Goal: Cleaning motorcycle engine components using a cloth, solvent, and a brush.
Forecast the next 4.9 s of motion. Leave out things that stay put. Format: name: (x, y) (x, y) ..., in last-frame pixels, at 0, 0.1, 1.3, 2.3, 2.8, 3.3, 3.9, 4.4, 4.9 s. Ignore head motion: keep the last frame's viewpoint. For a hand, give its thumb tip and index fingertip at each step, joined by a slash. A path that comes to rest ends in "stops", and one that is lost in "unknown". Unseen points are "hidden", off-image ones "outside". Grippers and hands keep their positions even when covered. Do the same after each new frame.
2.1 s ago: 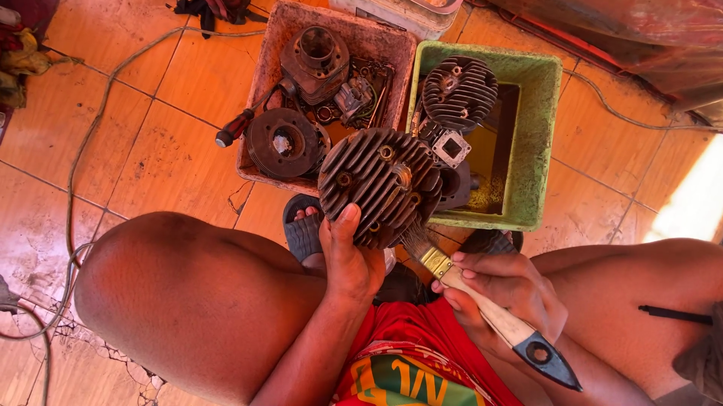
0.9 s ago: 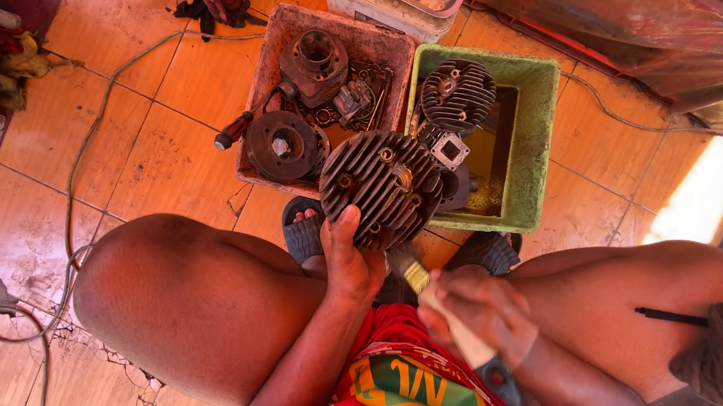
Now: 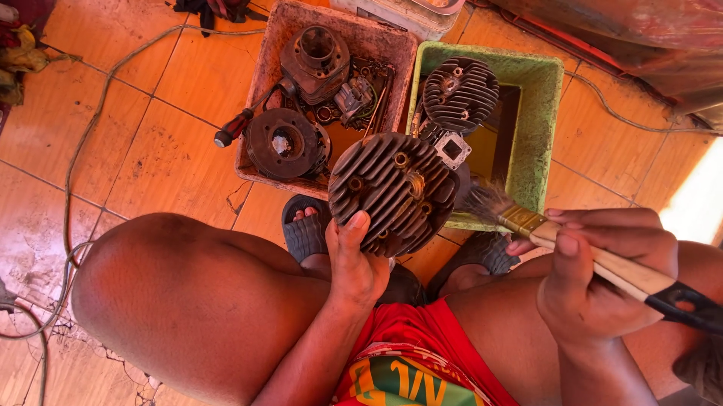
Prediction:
wooden paintbrush with black tip: (587, 257) (588, 255) (529, 283) (439, 337) (607, 239) (480, 317) (465, 326) (489, 312) (488, 273)
left hand: (362, 218)/(355, 201) (366, 218)/(358, 199) (370, 216)/(367, 190) (366, 214)/(366, 191) (375, 215)/(371, 196) (375, 211)/(371, 192) (382, 213)/(381, 194) (380, 207)/(372, 198) (371, 194)/(368, 194)
right hand: (574, 230)/(586, 235) (569, 225)/(582, 230) (493, 247)/(481, 257) (417, 325)/(434, 311) (600, 211)/(607, 220) (442, 301)/(457, 285) (448, 304)/(453, 300) (466, 279)/(468, 286) (461, 249)/(466, 252)

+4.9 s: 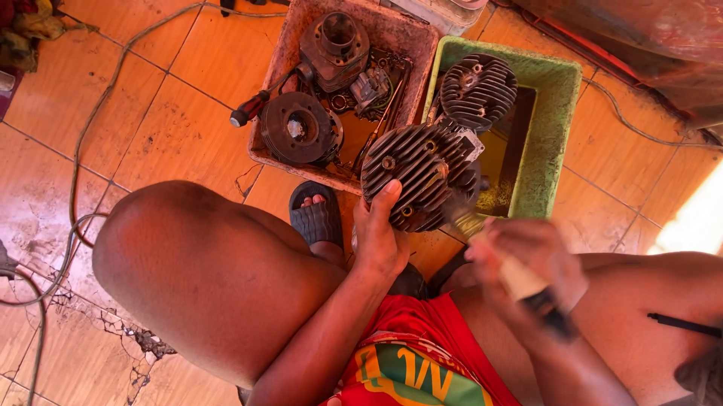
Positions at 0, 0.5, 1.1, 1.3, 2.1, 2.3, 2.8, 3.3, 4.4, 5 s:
round finned cylinder head: (419, 178) (419, 185) (418, 186) (422, 190) (421, 193) (422, 193) (427, 193) (432, 203) stops
wooden paintbrush with black tip: (508, 266) (525, 249) (527, 254) (585, 228) (494, 307) (581, 245) (493, 310) (574, 285) (559, 245) (549, 309)
left hand: (390, 183)/(384, 185) (398, 196)/(392, 187) (397, 196)/(390, 185) (400, 199)/(394, 187) (402, 205)/(399, 187) (399, 204)/(388, 191) (409, 208)/(405, 187) (413, 218)/(409, 194) (408, 216)/(403, 200) (413, 215)/(413, 194)
right hand: (483, 241)/(487, 244) (498, 225)/(495, 233) (493, 227)/(481, 248) (559, 198)/(526, 228) (476, 284)/(473, 285) (568, 215)/(549, 231) (475, 288)/(483, 286) (568, 261)/(556, 253) (531, 228)/(515, 221) (523, 295)/(519, 275)

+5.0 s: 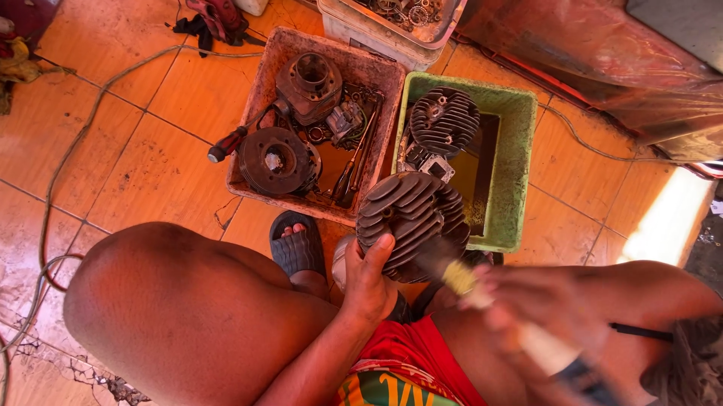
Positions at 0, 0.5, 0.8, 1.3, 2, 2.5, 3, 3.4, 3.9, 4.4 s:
round finned cylinder head: (411, 226) (410, 227) (415, 232) (419, 225) (414, 221) (411, 224) (415, 225) (420, 228) (426, 231) (416, 227)
wooden paintbrush with black tip: (514, 321) (422, 343) (516, 283) (468, 334) (501, 290) (502, 283) (525, 269) (534, 244) (514, 264) (577, 230)
left hand: (389, 238)/(389, 218) (373, 236)/(380, 228) (388, 244)/(387, 225) (423, 259)/(412, 231) (424, 251)/(404, 228) (422, 246)/(405, 227) (430, 250)/(410, 224) (440, 257)/(419, 230) (444, 262)/(418, 229) (398, 249)/(382, 228)
right hand: (490, 309)/(486, 290) (403, 331)/(411, 307) (501, 251)/(484, 263) (454, 305)/(442, 311) (471, 261)/(454, 268) (472, 257)/(443, 274) (502, 245)/(470, 254) (523, 217)/(490, 235) (512, 229)/(494, 231) (581, 200)/(554, 215)

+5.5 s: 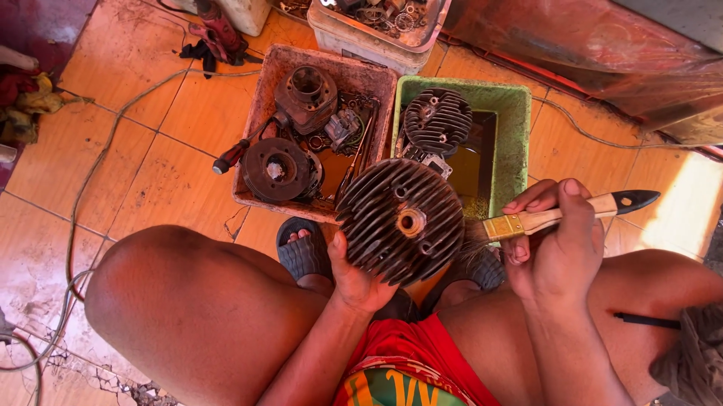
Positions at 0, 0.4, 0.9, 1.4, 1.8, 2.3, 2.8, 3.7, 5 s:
round finned cylinder head: (400, 221) (419, 228) (422, 224) (418, 221) (411, 218) (396, 215) (392, 210) (404, 219) (384, 205)
wooden paintbrush with black tip: (556, 217) (594, 263) (532, 267) (512, 262) (507, 248) (506, 245) (461, 278) (462, 259) (498, 310)
left hand: (339, 233)/(388, 204) (367, 244)/(404, 213) (384, 238)/(393, 204) (391, 234)/(399, 211) (389, 230)/(387, 211) (389, 227)/(383, 205) (382, 222)/(379, 210) (412, 242)/(403, 226) (336, 216)/(362, 195)
right hand: (565, 181)/(535, 210) (655, 263)/(613, 254) (516, 246)/(494, 245) (479, 239)/(471, 245) (477, 227)/(464, 230) (475, 219)/(463, 233) (425, 258)/(417, 265) (451, 231)/(440, 240) (477, 321)/(466, 299)

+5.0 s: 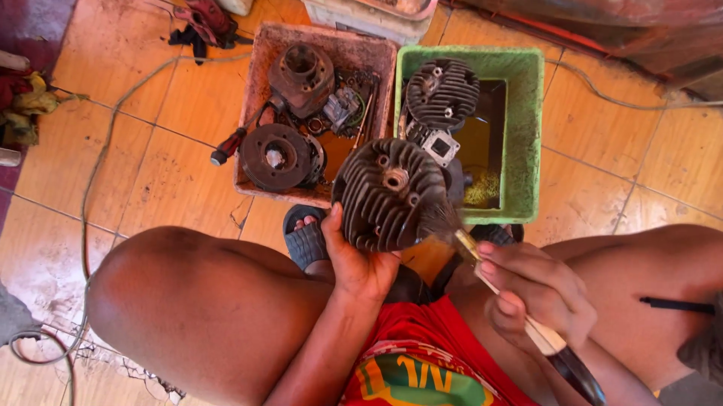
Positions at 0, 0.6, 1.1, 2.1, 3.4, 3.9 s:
round finned cylinder head: (390, 194) (388, 192) (459, 221) (432, 260) (433, 255) (418, 242)
wooden paintbrush with black tip: (514, 302) (547, 257) (535, 216) (492, 200) (489, 297) (469, 286)
left hand: (340, 208)/(367, 184) (369, 222)/(366, 186) (463, 277)/(446, 217) (359, 219)/(398, 193) (369, 232)/(427, 225) (355, 227)/(401, 207)
right hand: (492, 315)/(479, 291) (528, 242)/(501, 240) (501, 187)/(465, 182) (498, 213)/(456, 182) (439, 286)/(431, 264) (455, 262)/(445, 236)

